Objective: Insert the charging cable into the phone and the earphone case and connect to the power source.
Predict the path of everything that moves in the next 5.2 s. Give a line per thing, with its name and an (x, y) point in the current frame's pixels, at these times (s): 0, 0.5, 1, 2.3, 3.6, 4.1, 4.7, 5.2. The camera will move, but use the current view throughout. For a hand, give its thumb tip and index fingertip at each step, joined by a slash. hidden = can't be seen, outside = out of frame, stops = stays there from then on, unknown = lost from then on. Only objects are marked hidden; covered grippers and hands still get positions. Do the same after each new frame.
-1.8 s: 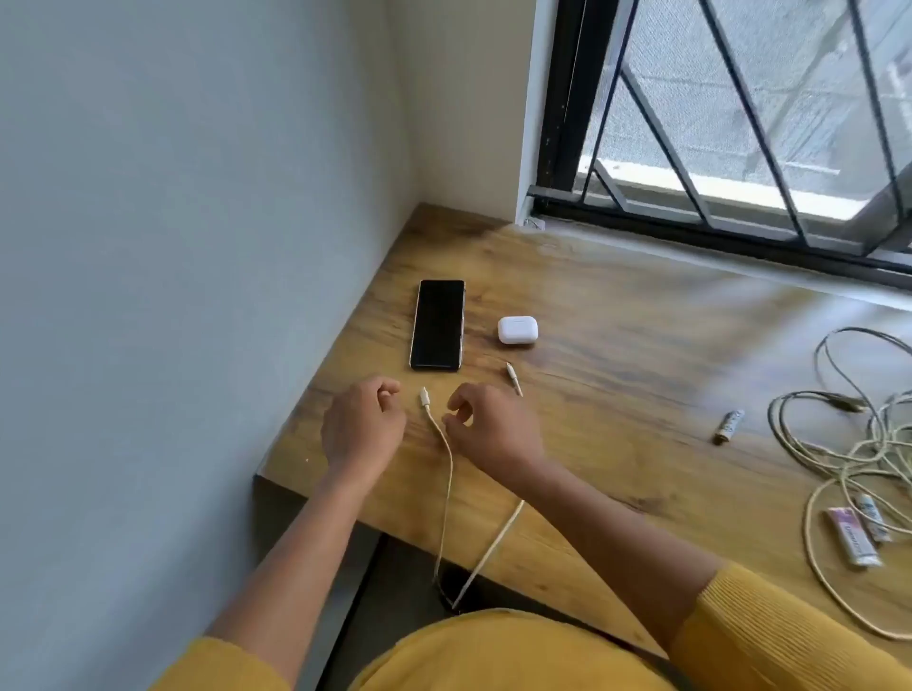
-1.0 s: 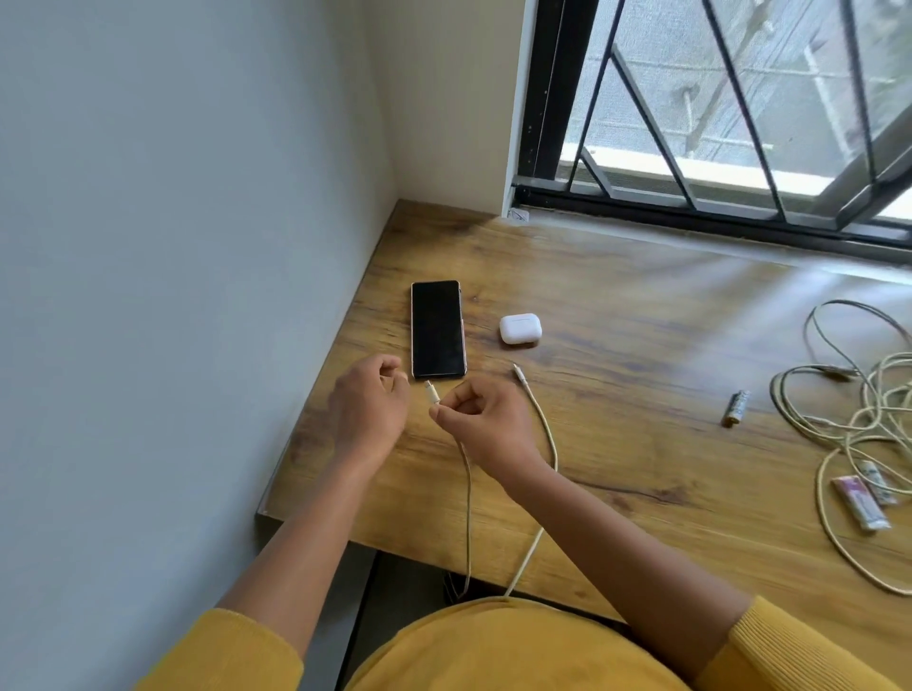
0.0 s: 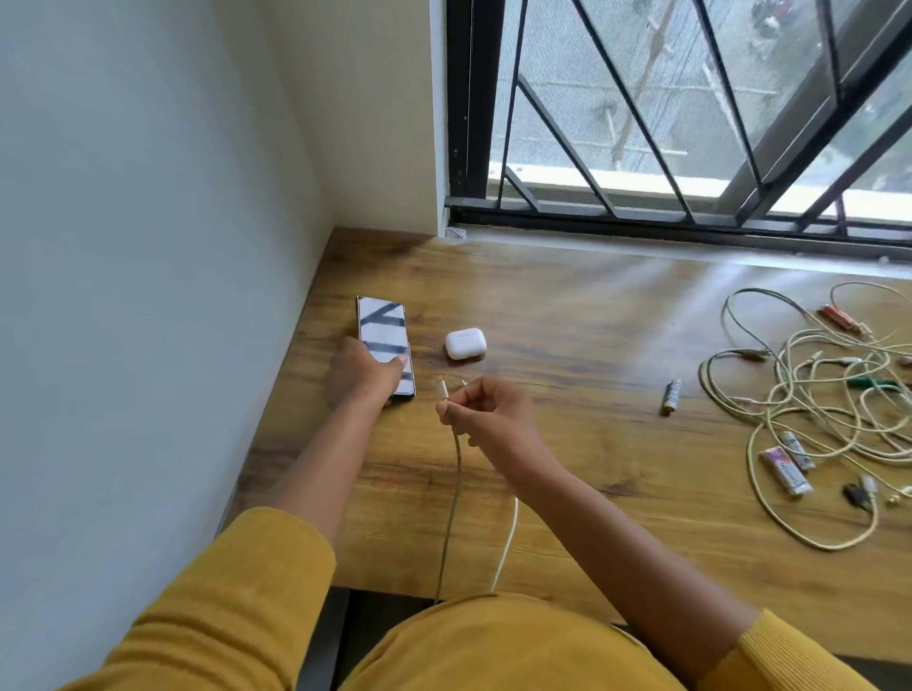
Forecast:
black smartphone: (386, 343) (377, 343) (378, 326) (363, 309) (382, 362) (390, 361) (394, 361) (390, 349)
worn beige charging cable: (457, 484) (446, 477) (465, 459) (469, 463) (456, 500) stops
white charging cable: (514, 513) (514, 513) (514, 513) (514, 513) (522, 481) stops
left hand: (405, 355)/(363, 354) (381, 340)/(377, 345) (376, 325)/(382, 330) (370, 311)/(361, 303) (386, 371)/(366, 365) (393, 371)/(373, 377) (397, 368)/(359, 347) (459, 339)/(456, 308)
right hand: (439, 406)/(452, 408) (420, 396)/(430, 397) (410, 362)/(430, 370) (417, 361)/(438, 375) (469, 405)/(481, 399) (477, 406)/(484, 391) (475, 403)/(480, 394) (478, 391)/(482, 392)

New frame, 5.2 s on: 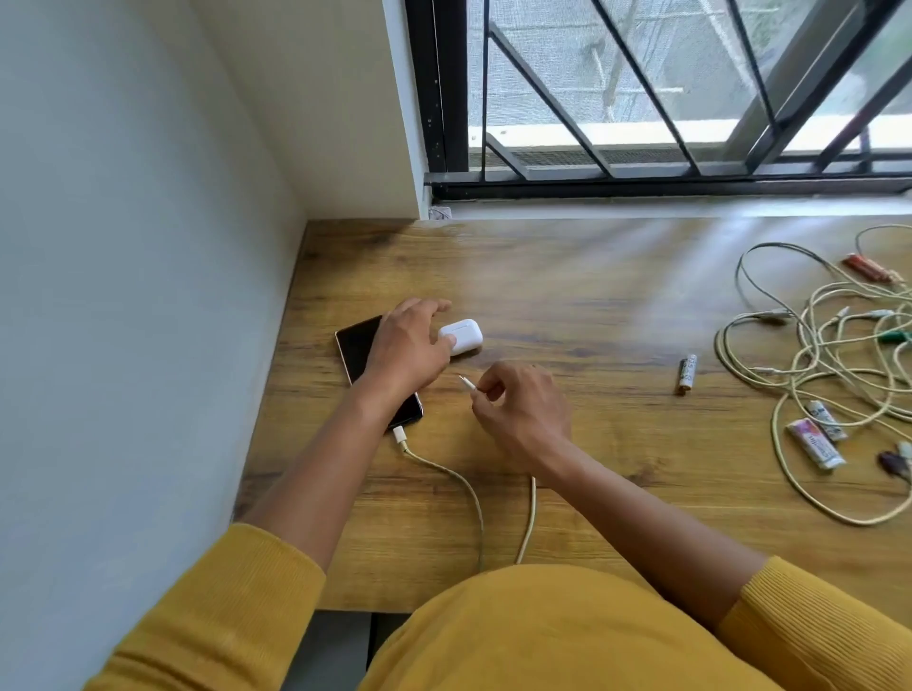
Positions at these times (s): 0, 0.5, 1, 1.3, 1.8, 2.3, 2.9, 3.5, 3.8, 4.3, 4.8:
white earphone case: (462, 336) (467, 342) (458, 363) (459, 382) (460, 390) (465, 386) (465, 382) (465, 370) (460, 347) stops
white charging cable: (533, 487) (552, 505) (552, 507) (560, 512) (569, 513) (570, 510) (567, 505) (558, 493) (547, 483) (519, 477) (519, 477)
left hand: (451, 335)/(445, 301) (461, 368)/(469, 314) (472, 383)/(462, 329) (474, 412)/(462, 348) (482, 422)/(459, 346) (490, 417)/(464, 339) (490, 416)/(471, 336) (489, 403)/(470, 326) (473, 378)/(467, 304) (445, 362)/(467, 317) (452, 370)/(465, 323)
right hand: (477, 390)/(481, 391) (485, 396)/(490, 395) (506, 401)/(509, 394) (518, 408)/(517, 396) (517, 404)/(509, 388) (520, 399)/(515, 385) (518, 394)/(510, 381) (510, 380)/(505, 371) (507, 385)/(506, 363) (525, 401)/(521, 375) (526, 410)/(526, 379)

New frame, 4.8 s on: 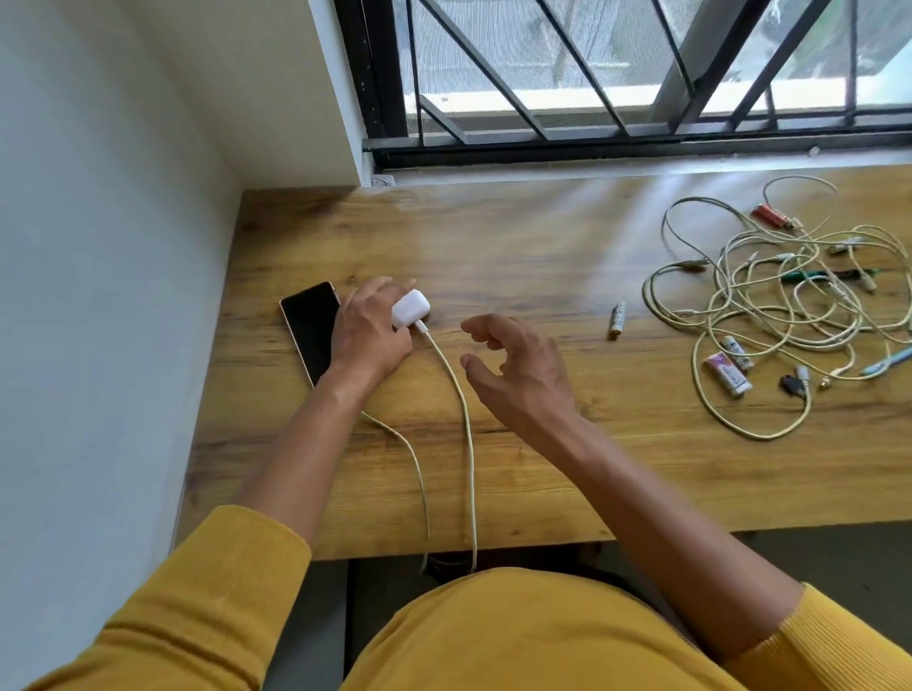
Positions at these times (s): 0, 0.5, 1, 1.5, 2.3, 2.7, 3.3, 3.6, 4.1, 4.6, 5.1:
left hand: (397, 329)/(408, 283) (398, 406)/(397, 366) (413, 645)/(389, 596) outside/(339, 674) (299, 589)/(287, 575) (293, 564)/(278, 558) (299, 559)/(266, 561) (296, 560)/(248, 568) (297, 560)/(252, 567) (290, 580)/(260, 572) (293, 630)/(286, 602)
right hand: (465, 356)/(464, 327) (459, 384)/(457, 351) (457, 579)/(438, 540) (384, 669)/(369, 638) (326, 588)/(318, 566) (299, 560)/(298, 521) (287, 558)/(282, 518) (288, 550)/(283, 515) (289, 548)/(282, 519) (292, 553)/(293, 515) (305, 595)/(323, 618)

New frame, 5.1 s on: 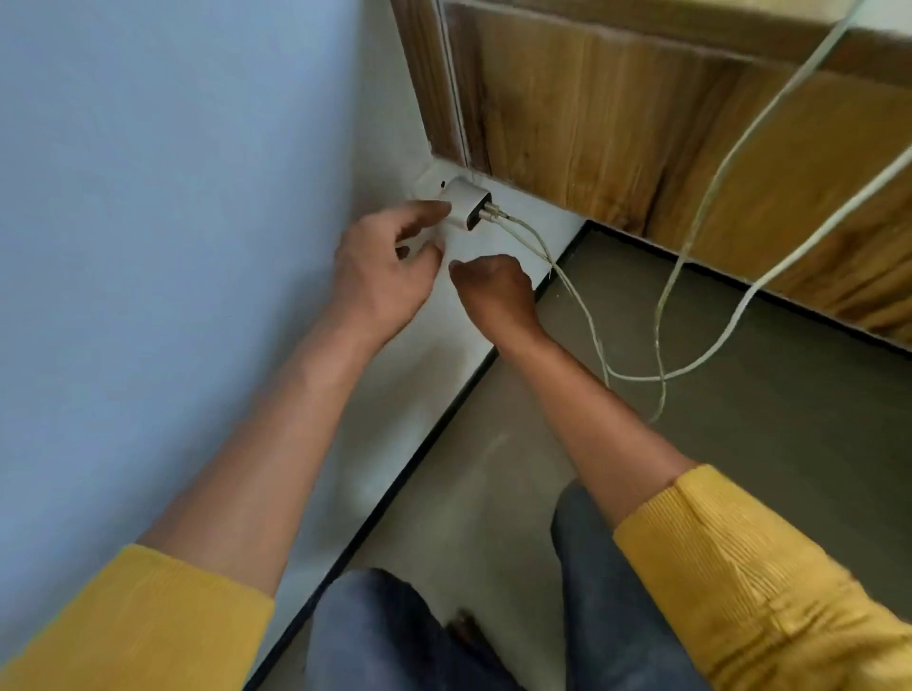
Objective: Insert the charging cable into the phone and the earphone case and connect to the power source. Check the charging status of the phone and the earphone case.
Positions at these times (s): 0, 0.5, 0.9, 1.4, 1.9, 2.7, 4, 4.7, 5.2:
left hand: (436, 240)/(448, 204) outside unknown
right hand: (457, 262)/(462, 293) outside unknown

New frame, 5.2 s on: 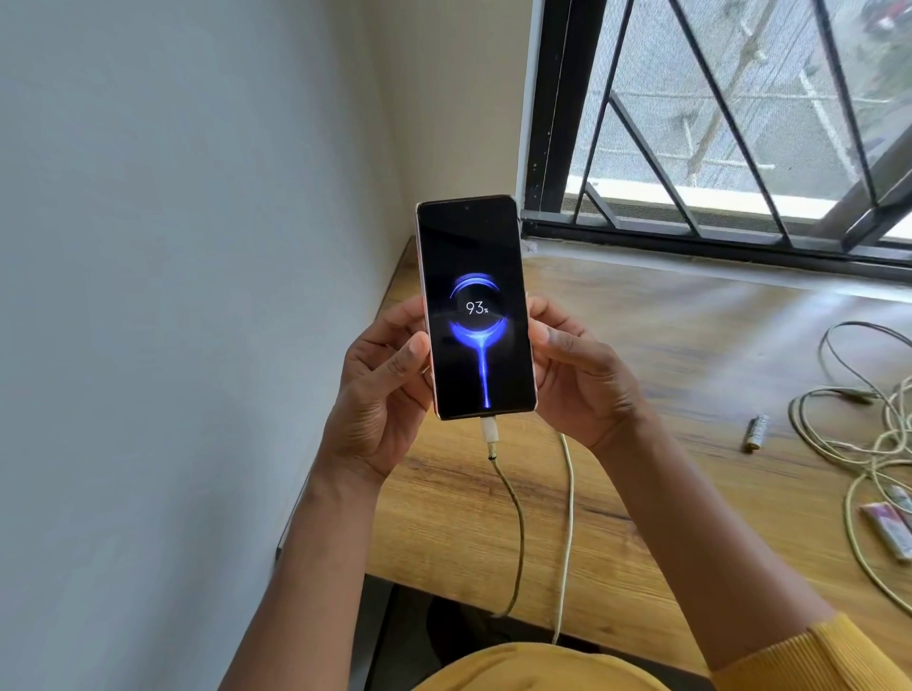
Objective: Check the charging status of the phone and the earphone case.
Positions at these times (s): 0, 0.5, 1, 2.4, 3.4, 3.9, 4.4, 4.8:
black smartphone: (476, 306) (471, 307) (471, 308) (454, 356) (455, 382) stops
left hand: (437, 324)/(436, 307) (435, 326)/(430, 309) (434, 331)/(438, 308) (424, 376)/(422, 353) (425, 394)/(426, 376) (424, 391)/(423, 374) (525, 378)/(516, 345) (529, 384)/(526, 348)
right hand: (523, 332)/(510, 317) (518, 330)/(504, 318) (517, 332)/(502, 319) (491, 373)/(482, 364) (485, 394)/(476, 385) (503, 390)/(489, 386) (556, 375)/(559, 353) (555, 383)/(551, 360)

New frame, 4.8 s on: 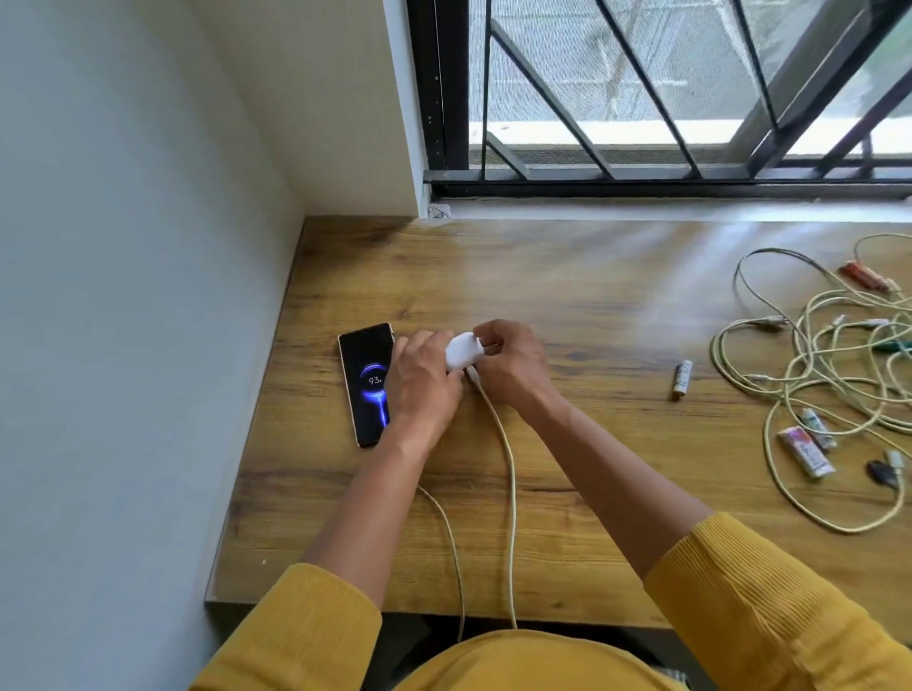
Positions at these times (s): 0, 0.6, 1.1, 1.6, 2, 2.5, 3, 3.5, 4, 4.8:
white earphone case: (463, 350) (494, 352) (600, 373) (686, 413) (671, 408) (658, 398) (651, 384) (652, 374) (651, 365) (644, 354)
left hand: (455, 368)/(447, 331) (489, 382)/(471, 324) (579, 412)/(568, 326) (642, 462)/(632, 351) (627, 456)/(617, 338) (613, 442)/(601, 330) (610, 432)/(595, 323) (615, 422)/(604, 315) (614, 414)/(606, 309) (605, 402)/(595, 296)
right hand: (480, 365)/(474, 339) (516, 350)/(506, 328) (623, 368)/(613, 326) (737, 409)/(677, 341) (729, 409)/(663, 335) (723, 397)/(659, 330) (704, 376)/(650, 319) (707, 372)/(646, 313) (700, 360)/(646, 305) (700, 351)/(646, 298)

